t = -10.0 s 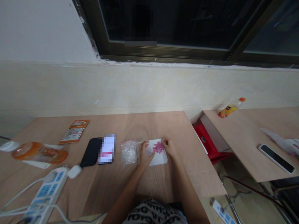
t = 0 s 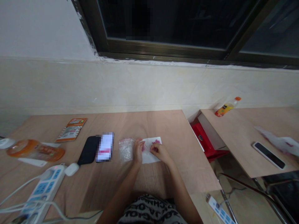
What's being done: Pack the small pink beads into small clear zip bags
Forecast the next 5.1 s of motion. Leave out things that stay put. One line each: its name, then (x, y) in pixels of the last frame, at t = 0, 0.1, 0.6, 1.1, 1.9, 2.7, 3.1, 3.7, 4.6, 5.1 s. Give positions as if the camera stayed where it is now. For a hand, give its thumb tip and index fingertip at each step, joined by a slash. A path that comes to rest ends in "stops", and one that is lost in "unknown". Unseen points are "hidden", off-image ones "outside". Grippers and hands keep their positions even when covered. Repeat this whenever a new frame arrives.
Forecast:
small clear zip bag: (146, 147) (146, 147) (147, 146) (148, 149) (148, 144) (147, 144) (145, 143) (141, 132) stops
left hand: (140, 142)/(141, 140) (140, 141)/(140, 139) (143, 142)/(141, 138) (145, 144)/(141, 138) (147, 144)/(142, 139) (150, 144)/(144, 140) (144, 137)/(140, 135) (141, 127)/(139, 122) (139, 145)/(133, 137) (137, 145)/(134, 137)
right hand: (151, 151)/(150, 151) (151, 150)/(150, 151) (154, 146)/(152, 146) (156, 145)/(154, 146) (154, 143)/(151, 137) (150, 144)/(149, 139) (155, 140)/(156, 134) (160, 145)/(160, 144) (161, 148)/(161, 150) (160, 151)/(160, 151)

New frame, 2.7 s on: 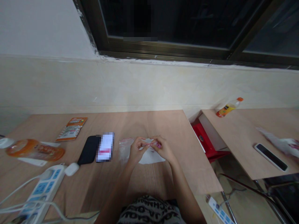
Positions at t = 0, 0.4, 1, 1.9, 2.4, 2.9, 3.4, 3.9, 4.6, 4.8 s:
small clear zip bag: (148, 145) (146, 143) (142, 132) stops
small clear zip bag: hidden hidden hidden hidden hidden (133, 148) (150, 148) (151, 150) (152, 154) (152, 154)
left hand: (150, 145)/(145, 140) (145, 137)/(140, 135) (141, 127)/(139, 122) (139, 146)/(133, 137) (137, 145)/(134, 138) (137, 144)/(137, 144) (150, 152)/(151, 152) (151, 153)/(152, 154) (157, 159)/(155, 146) (156, 157)/(155, 148)
right hand: (151, 144)/(149, 140) (156, 141)/(156, 134) (160, 145)/(160, 144) (161, 149)/(161, 150) (160, 151)/(161, 151) (160, 150)/(160, 150) (155, 147)/(154, 147) (156, 150)/(153, 150) (158, 153)/(151, 150) (157, 155)/(149, 150)

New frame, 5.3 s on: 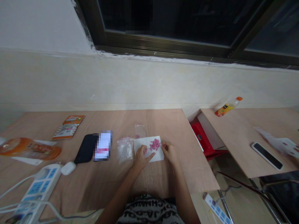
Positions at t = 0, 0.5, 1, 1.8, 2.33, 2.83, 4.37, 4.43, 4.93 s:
right hand: (162, 146)/(161, 145) (161, 144)/(160, 144) (160, 144)/(160, 144) (159, 144)/(159, 143) (158, 144)/(158, 144) (156, 145)/(154, 146) (152, 148)/(151, 149) (153, 148)/(153, 150) (157, 160)/(155, 159)

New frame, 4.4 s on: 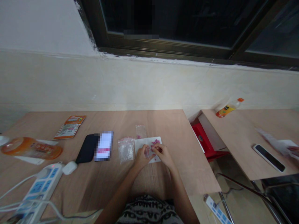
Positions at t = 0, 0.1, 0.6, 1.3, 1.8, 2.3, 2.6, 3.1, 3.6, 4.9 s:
small clear zip bag: (149, 152) (150, 152) (150, 152) (148, 152) (139, 146) (134, 147) (142, 145) (149, 148) stops
right hand: (152, 148)/(152, 150) (153, 149)/(153, 150) (157, 160)/(156, 160) (151, 149)/(151, 150) (161, 145)/(160, 144) (162, 146)/(161, 145) (161, 146)/(160, 146) (160, 146)/(159, 146) (161, 144)/(160, 146) (160, 147)/(159, 147)

